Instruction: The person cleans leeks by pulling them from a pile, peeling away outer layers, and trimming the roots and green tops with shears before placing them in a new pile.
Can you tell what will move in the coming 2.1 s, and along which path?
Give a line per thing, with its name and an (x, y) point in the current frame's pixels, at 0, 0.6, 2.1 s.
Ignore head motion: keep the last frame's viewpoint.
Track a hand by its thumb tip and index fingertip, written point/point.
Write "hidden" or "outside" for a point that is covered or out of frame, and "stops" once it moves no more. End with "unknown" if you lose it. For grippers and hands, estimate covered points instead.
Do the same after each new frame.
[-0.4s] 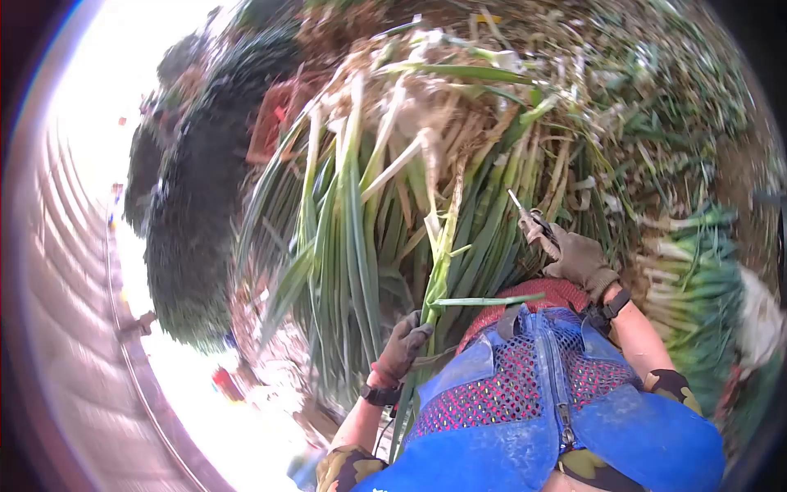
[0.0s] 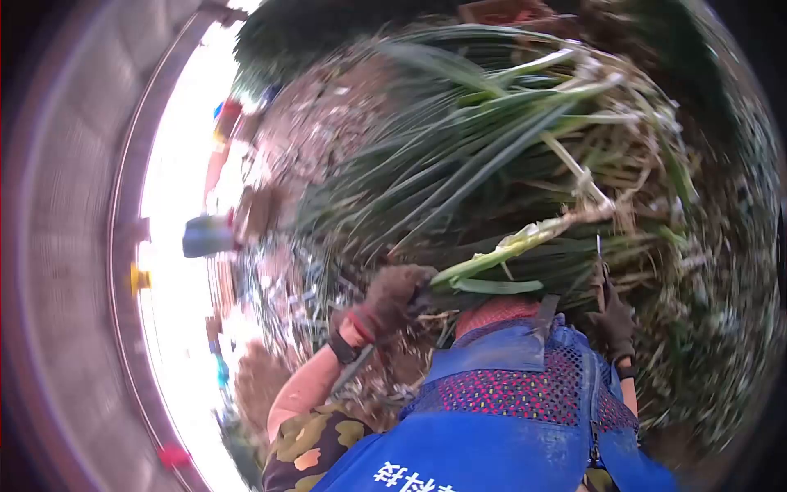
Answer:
leek with yellowed stalk: (473, 266) (426, 300) hidden
metal shears: (601, 273) (578, 270) (589, 275)
left hand: (427, 293)/(431, 277) (414, 326)/(415, 310) (292, 121)/(279, 101)
right hand: (589, 315)/(608, 278) (573, 308)/(585, 272) (571, 321)/(598, 287)

